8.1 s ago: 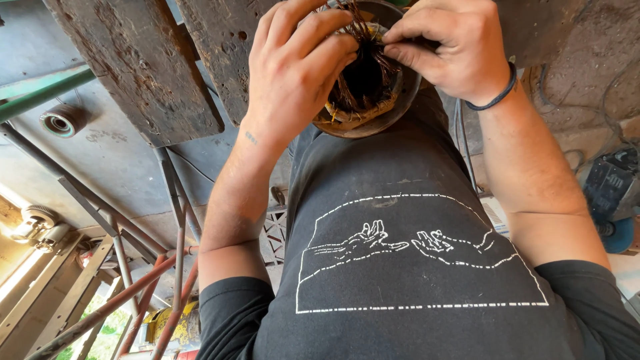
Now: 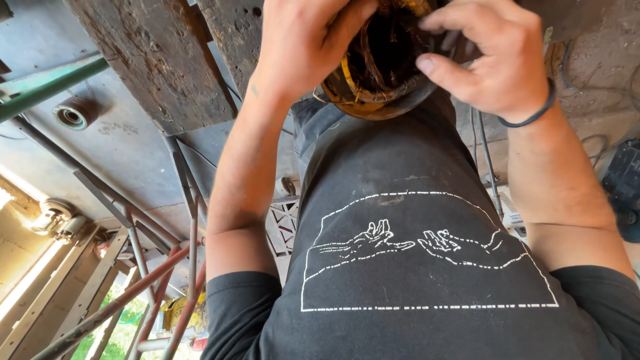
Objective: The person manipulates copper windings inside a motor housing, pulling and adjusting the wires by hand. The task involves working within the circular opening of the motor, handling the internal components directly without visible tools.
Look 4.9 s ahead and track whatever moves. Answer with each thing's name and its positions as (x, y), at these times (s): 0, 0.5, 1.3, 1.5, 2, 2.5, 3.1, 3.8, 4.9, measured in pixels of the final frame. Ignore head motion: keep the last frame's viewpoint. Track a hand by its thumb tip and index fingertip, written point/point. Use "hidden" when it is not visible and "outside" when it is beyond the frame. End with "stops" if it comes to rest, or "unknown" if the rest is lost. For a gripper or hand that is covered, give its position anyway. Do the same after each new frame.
round motor housing with copper windings: (380, 52) (379, 50) (395, 49) (394, 47) (396, 47) (393, 45) (397, 36) (399, 23) (389, 37)
right hand: (420, 50)/(428, 26) (411, 53)/(439, 46) (426, 33)/(432, 22) (424, 37)/(429, 13) (419, 29)/(429, 26) (403, 27)/(413, 24) (413, 24)/(417, 18) (412, 28)/(418, 19) (403, 36)/(405, 26)

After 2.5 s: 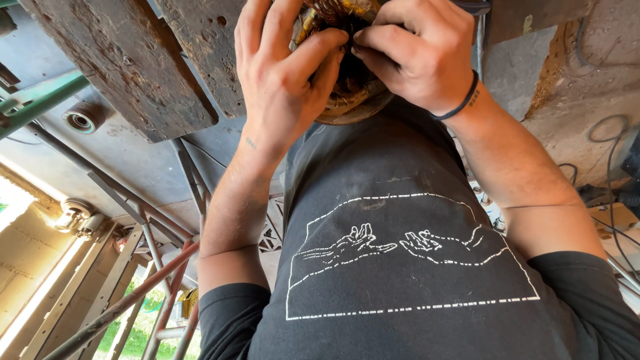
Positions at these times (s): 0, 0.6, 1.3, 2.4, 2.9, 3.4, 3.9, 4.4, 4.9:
round motor housing with copper windings: (342, 58) (348, 47) (348, 35) (340, 49) stops
left hand: (335, 34)/(339, 31) (346, 36)/(349, 30) (352, 24)/(352, 30) (345, 40)/(350, 32) (345, 43)/(350, 32) (344, 42)/(348, 32) (345, 39)/(348, 30) (345, 40)/(350, 30) (344, 42)/(343, 33)
right hand: (354, 38)/(362, 35) (363, 35)/(367, 28) (362, 39)/(367, 29) (353, 47)/(354, 37) (356, 44)/(362, 36) (353, 46)/(358, 35) (359, 41)/(365, 33) stops

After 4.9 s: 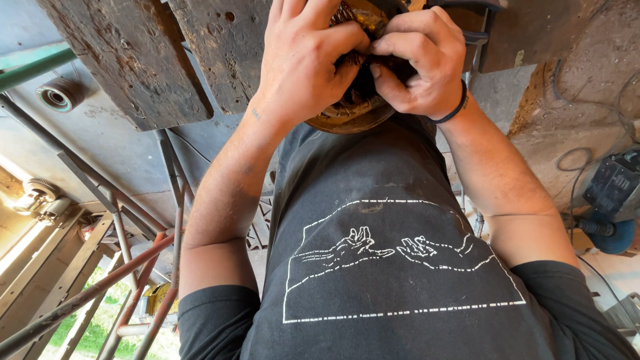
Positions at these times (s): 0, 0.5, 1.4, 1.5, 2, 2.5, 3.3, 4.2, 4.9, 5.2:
round motor housing with copper windings: (350, 65) (347, 66) (348, 66) (348, 66) (347, 66) (352, 68) (344, 80) (345, 79) stops
left hand: (354, 57)/(355, 48) (354, 57)/(358, 47) (353, 57)/(351, 50) (353, 57)/(350, 51) (355, 59)/(351, 49) (354, 55)/(359, 49) (343, 59)/(351, 53) (364, 63)/(372, 55) (377, 42)/(374, 30) (375, 50)/(370, 29)
right hand: (373, 58)/(377, 46) (362, 65)/(365, 51) (366, 71)/(365, 52) (367, 70)/(364, 52) (359, 75)/(366, 49) (395, 69)/(396, 47) (367, 56)/(376, 61) (397, 45)/(396, 47) (392, 65)/(390, 59) (398, 66)/(396, 52)

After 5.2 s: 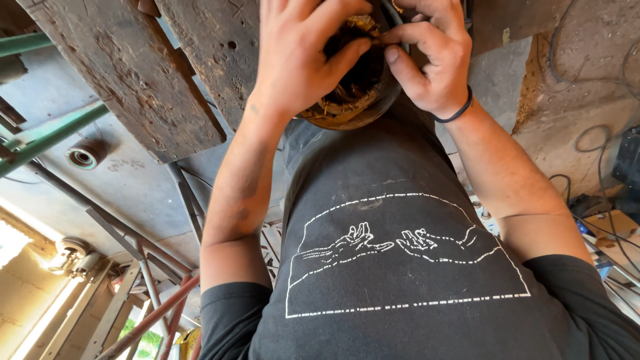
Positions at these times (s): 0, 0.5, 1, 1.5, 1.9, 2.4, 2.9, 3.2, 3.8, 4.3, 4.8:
round motor housing with copper windings: (344, 63) (346, 65) (343, 58) (346, 39) (349, 34) (344, 35) (345, 50) (347, 52) (350, 60) stops
small wired switch plate: hidden hidden (274, 54) hidden hidden hidden hidden hidden (238, 69) (254, 67) (274, 44)
left hand: (366, 33)/(358, 13) (332, 44)/(304, 4) (305, 49)/outside (365, 81)/(354, 77) (374, 80)/(374, 65) (279, 66)/(260, 39) (275, 48)/(270, 9) (277, 47)/(283, 24) (207, 56)/(242, 25) (206, 59)/(232, 23) (279, 91)/(282, 84)
right hand: (390, 45)/(386, 34) (374, 39)/(372, 29) (392, 37)/(392, 25) (410, 33)/(410, 31) (415, 2)/(410, 4) outside (398, 30)/outside (401, 37)/outside (400, 38)/outside (398, 40)/(392, 1) (405, 64)/(419, 27)

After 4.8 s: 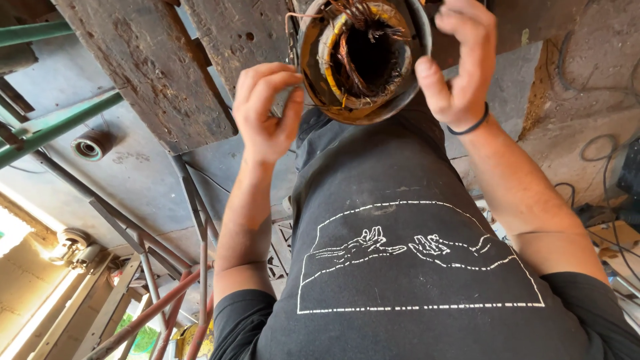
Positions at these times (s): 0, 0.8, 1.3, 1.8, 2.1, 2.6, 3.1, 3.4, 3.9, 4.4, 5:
left hand: (294, 85)/(297, 78) (317, 60)/(322, 59) (393, 87)/(384, 73) (377, 78)/(370, 56) (336, 21)/outside (372, 43)/(376, 38) (371, 35)/(375, 24) (311, 40)/outside (335, 8)/outside (317, 20)/(312, 26) (345, 4)/outside
right hand: (423, 60)/(438, 24) (376, 89)/(387, 79) (408, 71)/(410, 49) (397, 77)/(390, 69) (407, 72)/(396, 62) (389, 47)/(401, 36) (396, 39)/(403, 31) (414, 38)/(422, 9) (420, 35)/(417, 15) (417, 36)/(416, 22) (358, 56)/(368, 34)

